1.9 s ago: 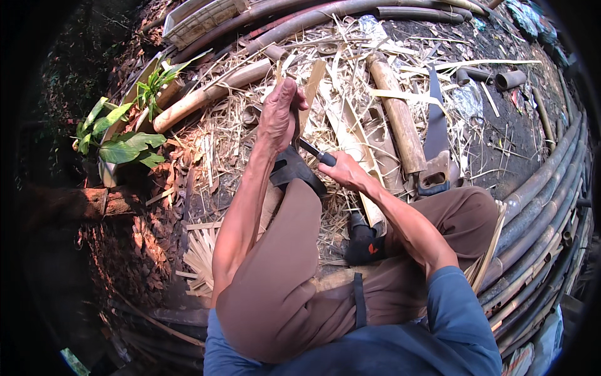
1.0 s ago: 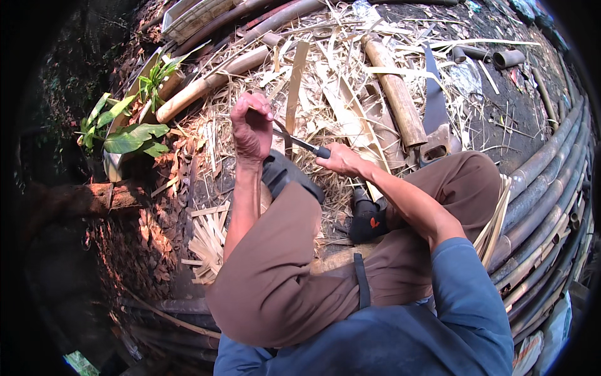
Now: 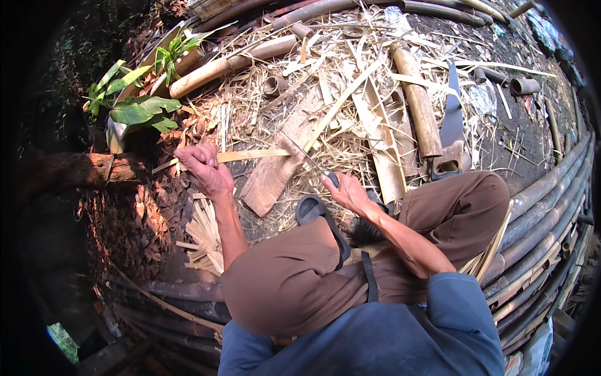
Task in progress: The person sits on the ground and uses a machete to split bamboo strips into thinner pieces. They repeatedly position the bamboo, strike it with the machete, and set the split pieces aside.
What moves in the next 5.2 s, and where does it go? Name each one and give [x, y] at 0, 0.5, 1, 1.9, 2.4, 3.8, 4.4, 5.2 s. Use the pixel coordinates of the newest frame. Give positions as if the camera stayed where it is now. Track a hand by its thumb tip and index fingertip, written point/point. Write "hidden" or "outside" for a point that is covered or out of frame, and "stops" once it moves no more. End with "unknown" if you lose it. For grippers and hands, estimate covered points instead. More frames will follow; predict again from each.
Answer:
machete with dark handle: [310, 160] [257, 185] [270, 185] [293, 157] [294, 154] [322, 195] [313, 189] [313, 189]
thin bamboo strip: [246, 155] [239, 175] [236, 178] [221, 323] [223, 361] hidden hidden hidden
flat pale bamboo strip: [343, 101] [343, 101] [343, 101] [343, 101] [343, 101] [343, 101] [324, 117] [330, 135]
left hand: [177, 152]/[198, 159] [174, 189]/[197, 193] [180, 193]/[203, 196] [224, 261]/[224, 268] [206, 323]/[207, 329] [311, 150]/[310, 141] [303, 173]/[303, 174] [311, 193]/[312, 200]
right hand: [324, 179]/[336, 188] [283, 208]/[299, 211] [301, 208]/[315, 208] [347, 188]/[350, 191] [355, 184]/[358, 184] [330, 202]/[340, 202] [376, 109]/[361, 109] [357, 103]/[332, 111]

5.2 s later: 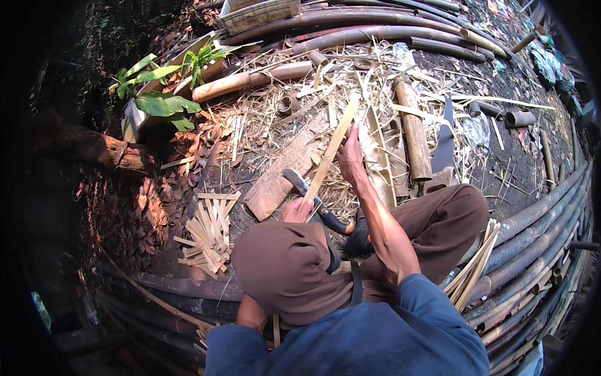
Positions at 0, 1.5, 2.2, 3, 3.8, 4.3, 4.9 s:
machete with dark handle: [312, 197] [285, 198] [297, 169] stops
flat pale bamboo strip: [332, 150] [275, 185] [273, 189] [220, 132] [223, 165] [234, 174] [218, 177]
left hand: [310, 201]/[310, 208] [262, 221]/[268, 219] [259, 221]/[267, 217] [263, 161]/[247, 145] [202, 152]/[210, 144] [206, 158]/[215, 149] [177, 157]/[199, 153]
right hand: [359, 125]/[336, 131] [318, 209]/[321, 199] [322, 183]/[327, 176] [269, 171]/[268, 174] [269, 178]/[273, 184] [330, 114]/[345, 105] [272, 187]/[286, 193]

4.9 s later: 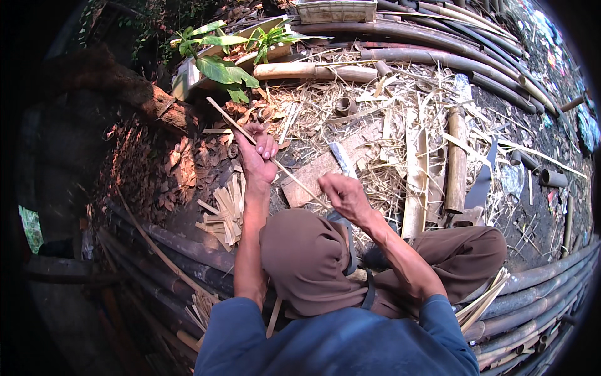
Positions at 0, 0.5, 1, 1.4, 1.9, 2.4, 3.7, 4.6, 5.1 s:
machete with dark handle: [344, 164] [344, 164] [344, 164] [344, 164] [344, 164] [344, 164] [344, 164] [378, 178] [344, 179]
flat pale bamboo strip: [269, 156] [273, 143] [213, 233] [207, 337] hidden hidden hidden hidden hidden
half-round bamboo section: [416, 174] [416, 174] [416, 174] [416, 174] [416, 174] [416, 174] [320, 133] [283, 149] [307, 131]
left hand: [234, 126]/[258, 128] [237, 115]/[263, 116] [227, 199]/[221, 201] [206, 318]/[200, 318] [203, 316]/[197, 315] [198, 260]/[189, 256] [350, 170]/[283, 130] [264, 150]/[229, 125] [275, 108]/[273, 94]
right hand: [321, 180]/[331, 189] [320, 191]/[325, 186] [371, 177]/[376, 190] [381, 208]/[384, 208] [366, 219]/[369, 208] [409, 196]/[415, 192] [322, 142]/[312, 149] [387, 198]/[386, 206] [351, 233]/[360, 219]

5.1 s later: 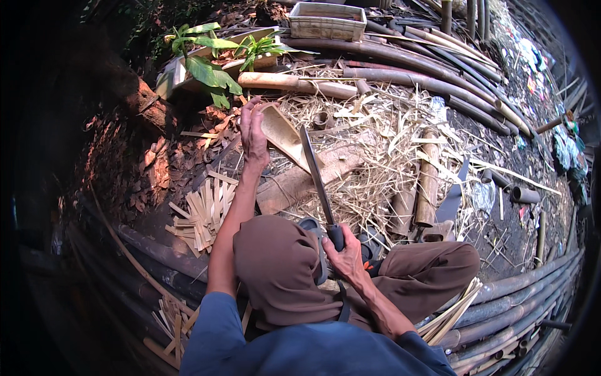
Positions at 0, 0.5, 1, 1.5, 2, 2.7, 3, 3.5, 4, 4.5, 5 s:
machete with dark handle: [319, 188] [330, 191] [346, 198] [345, 203] [341, 214] [348, 150] [322, 123] [311, 133] [322, 115] [322, 129] [327, 141]
half-round bamboo section: [286, 139] [303, 134] [302, 139] [298, 140] [316, 127] [298, 141] [310, 151] [314, 149] [319, 140] stops
left hand: [259, 113]/[258, 99] [294, 101]/[286, 83] [313, 97]/[320, 87] [277, 91]/[267, 84] [307, 102]/[292, 95] [297, 145]/[293, 135] [315, 155]/[313, 147] [315, 163]/[313, 152] [322, 159]/[320, 149] [315, 34]/[308, 27] [320, 71]/[324, 61]
right hand: [324, 240]/[334, 227] [333, 238]/[338, 235] [361, 228]/[367, 222] [347, 240]/[351, 243] [340, 240]/[343, 243] [360, 203]/[359, 191] [343, 177]/[341, 166] [333, 191]/[340, 169] [344, 176]/[347, 164] [342, 170]/[343, 164] [348, 165]/[346, 159]

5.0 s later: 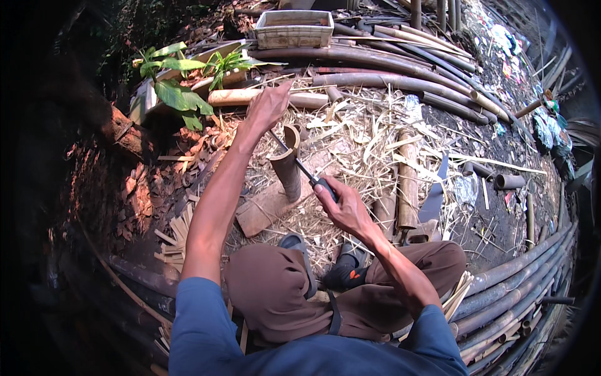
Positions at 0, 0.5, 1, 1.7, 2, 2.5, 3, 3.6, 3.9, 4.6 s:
machete with dark handle: [300, 164] [308, 171] [319, 151] [327, 174] [302, 146] [282, 166] [293, 153] [307, 159] [308, 198] [313, 172]
half-round bamboo section: [287, 167] [290, 156] [299, 165] [282, 169] [297, 179] [297, 187] [299, 187] [297, 163] [294, 183] [294, 171]
curved gray-purple bamboo piece: hidden hidden [316, 122] [330, 131] stops
left hand: [288, 87]/[291, 76] [276, 95]/[281, 94] [307, 127]/[294, 121] [275, 155]/[271, 148] [301, 175]/[298, 165] [303, 184]/[303, 175] [294, 181]/[290, 165] [318, 75]/[317, 67] [313, 133]/[308, 129] [287, 119]/[295, 120]
right hand: [323, 186]/[320, 179] [315, 187]/[318, 185] [338, 167]/[343, 167] [336, 217]/[340, 208] [333, 205]/[330, 192] [334, 214]/[335, 188] [328, 212]/[333, 193] [328, 203]/[327, 184] [319, 205]/[321, 193] [329, 203]/[333, 196]

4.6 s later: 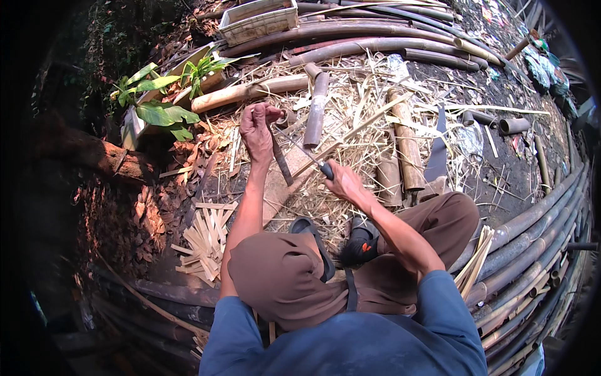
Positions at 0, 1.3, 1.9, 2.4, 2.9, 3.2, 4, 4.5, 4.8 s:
machete with dark handle: [305, 152] [244, 191] [266, 178] [301, 185] [275, 178] [264, 178] [301, 183] [250, 100] [308, 149]
half-round bamboo section: [279, 155] [267, 180] [255, 173] [257, 170] [250, 166] [253, 169] [257, 162] [228, 180] [206, 181]
left hand: [259, 106]/[269, 105] [195, 177]/[217, 185] [204, 166]/[211, 172] [201, 163]/[212, 169] [198, 151]/[202, 159] [197, 158]/[211, 165] [203, 159]/[212, 162] [241, 180]/[223, 177] [217, 184]/[221, 176]
right hand: [328, 180]/[331, 172] [283, 211]/[290, 210] [280, 203]/[285, 204] [308, 205]/[313, 207] [294, 202]/[297, 204] [282, 202]/[286, 204] [310, 206]/[316, 208] [272, 145]/[280, 134] [306, 168]/[310, 166]

